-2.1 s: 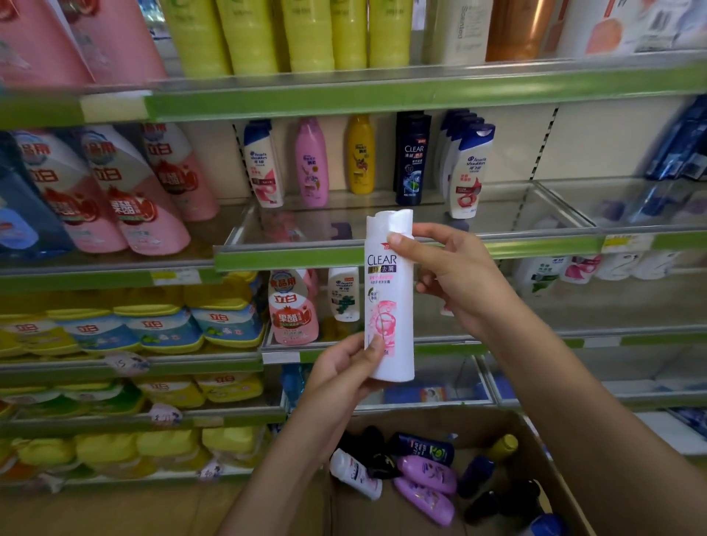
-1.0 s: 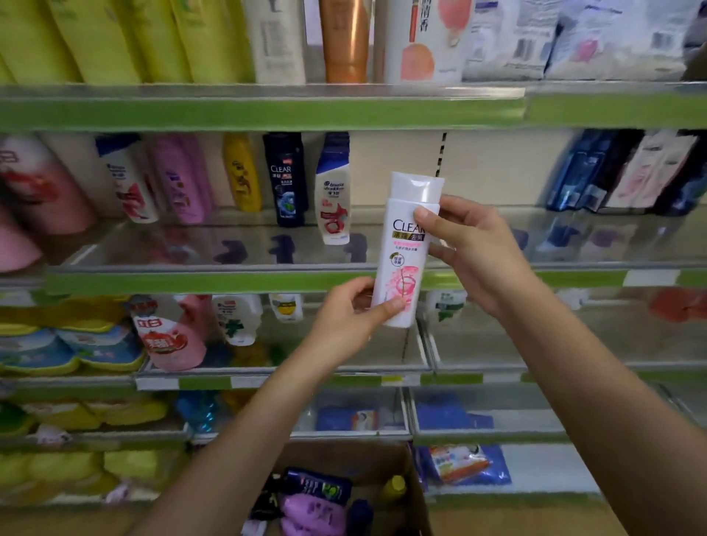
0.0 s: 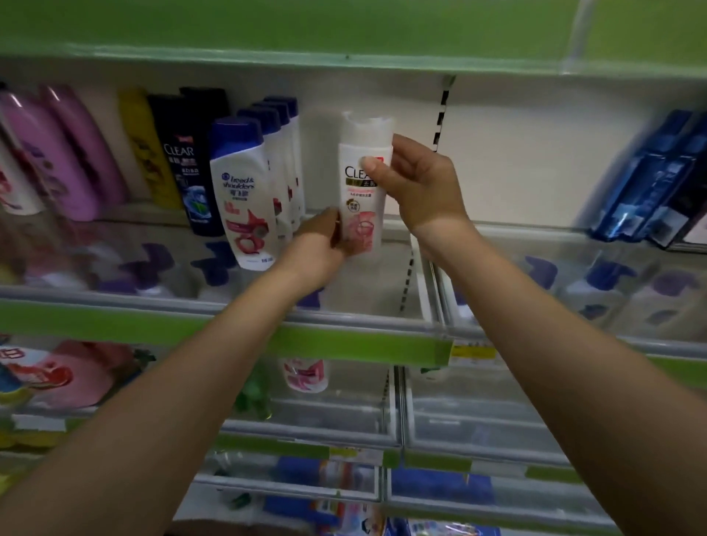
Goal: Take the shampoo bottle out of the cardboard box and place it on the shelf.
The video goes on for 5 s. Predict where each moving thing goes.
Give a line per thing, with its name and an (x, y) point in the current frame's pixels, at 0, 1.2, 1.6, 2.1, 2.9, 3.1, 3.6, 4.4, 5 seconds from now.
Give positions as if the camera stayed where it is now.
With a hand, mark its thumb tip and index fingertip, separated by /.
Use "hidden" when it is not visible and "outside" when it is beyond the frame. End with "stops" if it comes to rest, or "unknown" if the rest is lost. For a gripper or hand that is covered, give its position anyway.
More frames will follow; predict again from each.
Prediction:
white Clear shampoo bottle with pink label: (363, 185) (362, 158) (364, 157) (361, 166) stops
left hand: (360, 238)/(359, 227) (360, 199)/(352, 188) (364, 195)/(355, 189) (322, 213)/(319, 202) outside outside outside outside outside
right hand: (366, 164)/(364, 149) (363, 137)/(376, 128) (363, 133)/(381, 121) (346, 191)/(344, 174) outside outside outside outside outside

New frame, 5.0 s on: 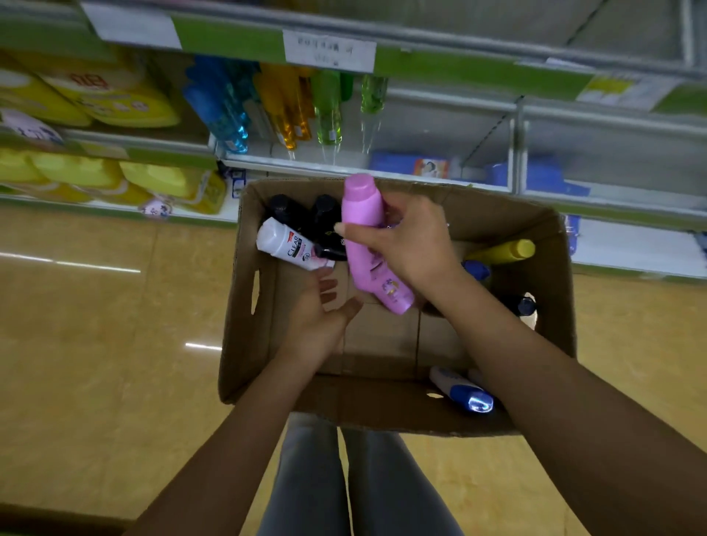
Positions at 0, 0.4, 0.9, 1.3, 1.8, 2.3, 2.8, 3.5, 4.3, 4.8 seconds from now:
pink Rejoice shampoo bottle: (363, 232) (341, 210) hidden hidden hidden hidden hidden hidden hidden hidden
left hand: (362, 294)/(337, 269) (373, 292)/(367, 251) (392, 368)/(427, 259) unknown
right hand: (339, 225)/(365, 221) (296, 164)/(346, 196) unknown

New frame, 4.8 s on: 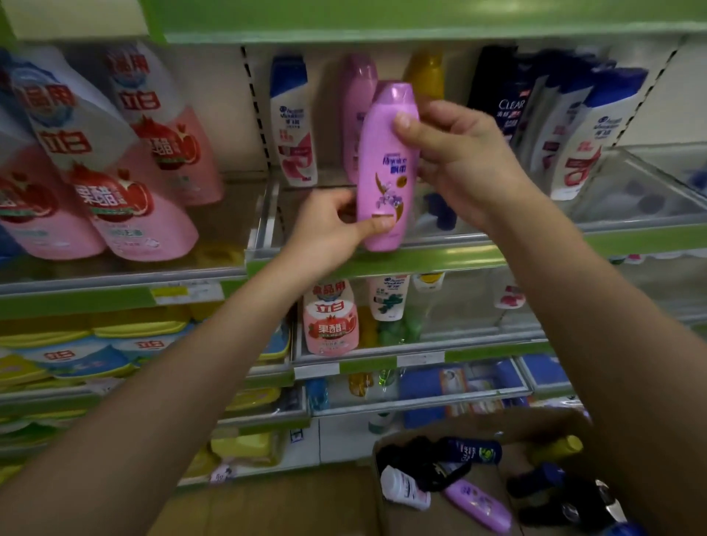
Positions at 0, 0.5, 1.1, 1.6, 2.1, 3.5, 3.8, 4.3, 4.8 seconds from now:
pink Rejoice shampoo bottle: (388, 166) (371, 152) (368, 141) (367, 140) (366, 137) (406, 168) stops
left hand: (392, 220)/(383, 197) (375, 198)/(368, 181) (375, 187)/(363, 172) (373, 184)/(364, 169) (371, 180)/(362, 168) (474, 318)/(464, 306) (465, 430)/(460, 417) outside/(432, 532) outside/(416, 535)
right hand: (397, 128)/(388, 114) (375, 129)/(377, 97) (371, 117)/(374, 93) (368, 117)/(373, 92) (366, 110)/(372, 90) (494, 283)/(493, 255) (506, 374)/(498, 350) (469, 464)/(462, 446) (410, 493)/(406, 463)

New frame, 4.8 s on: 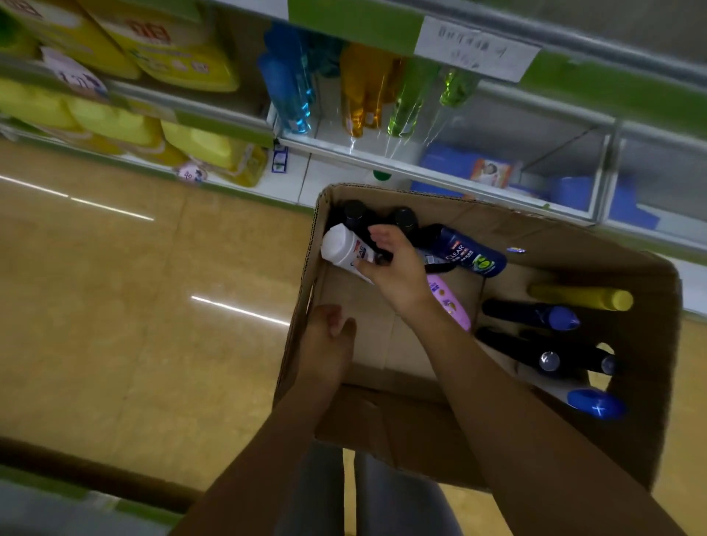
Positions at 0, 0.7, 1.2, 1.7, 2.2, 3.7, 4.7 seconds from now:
white Clear shampoo bottle with pink label: (351, 253) (351, 253) (373, 282) (435, 265) hidden hidden hidden
left hand: (350, 319)/(344, 306) (340, 337)/(337, 324) (357, 338)/(333, 309) (419, 313)/(395, 260) (614, 505)/(550, 317) unknown
right hand: (356, 265)/(369, 233) (339, 269)/(361, 247) (352, 285)/(387, 262) (405, 231)/(469, 215) unknown

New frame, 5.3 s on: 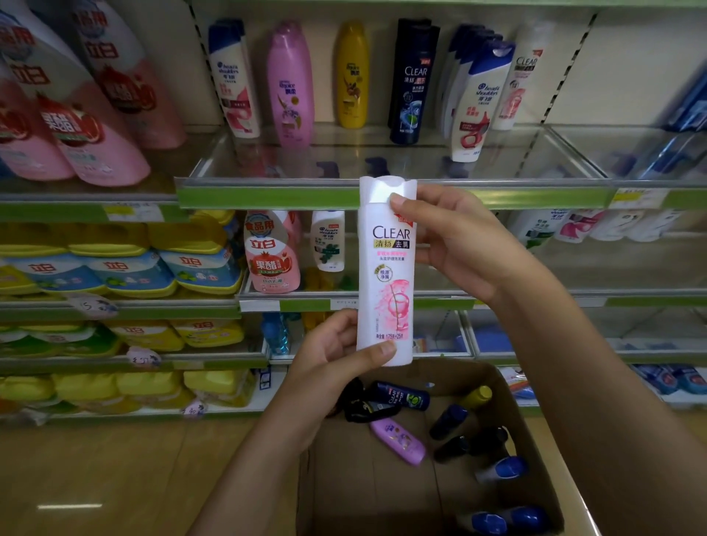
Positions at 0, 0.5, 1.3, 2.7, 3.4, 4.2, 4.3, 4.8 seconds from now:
white Clear shampoo bottle with pink label: (387, 271) (390, 255) (490, 238) (561, 99) (540, 86) (537, 86) (539, 85) (546, 85)
left hand: (397, 354)/(387, 319) (392, 334)/(391, 292) (480, 309)/(477, 275) (547, 153)/(537, 134) (527, 136)/(517, 118) (527, 136)/(515, 118) (531, 134)/(518, 113) (568, 130)/(534, 97)
right hand: (392, 204)/(377, 203) (399, 182)/(392, 178) (511, 183)/(500, 169) (575, 75)/(570, 59) (554, 64)/(548, 50) (550, 66)/(545, 54) (550, 66)/(548, 54) (591, 88)/(585, 84)

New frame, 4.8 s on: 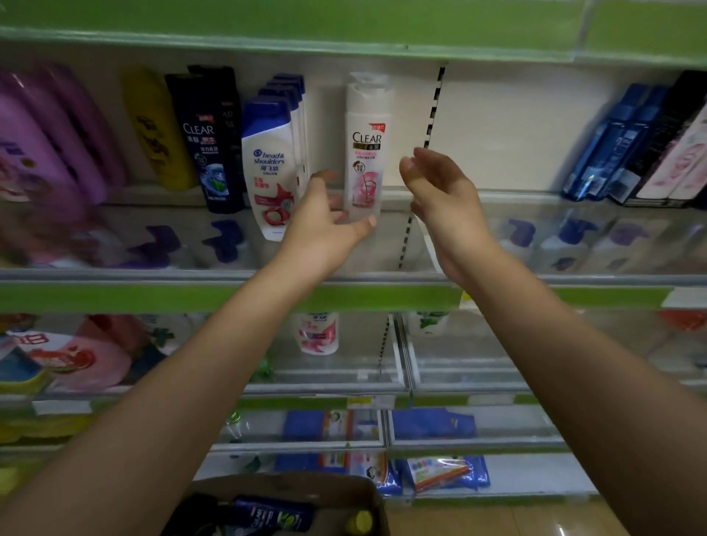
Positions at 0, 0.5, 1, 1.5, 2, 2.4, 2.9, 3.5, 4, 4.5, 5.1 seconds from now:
pink Rejoice shampoo bottle: outside outside outside outside outside outside outside outside (102, 486) outside outside
left hand: (376, 216)/(339, 170) (207, 432)/(203, 373) outside outside outside outside outside (157, 534)/outside (13, 473)/(43, 485) outside outside
right hand: (401, 163)/(410, 155) (288, 339)/(296, 316) outside outside outside outside outside outside outside outside outside

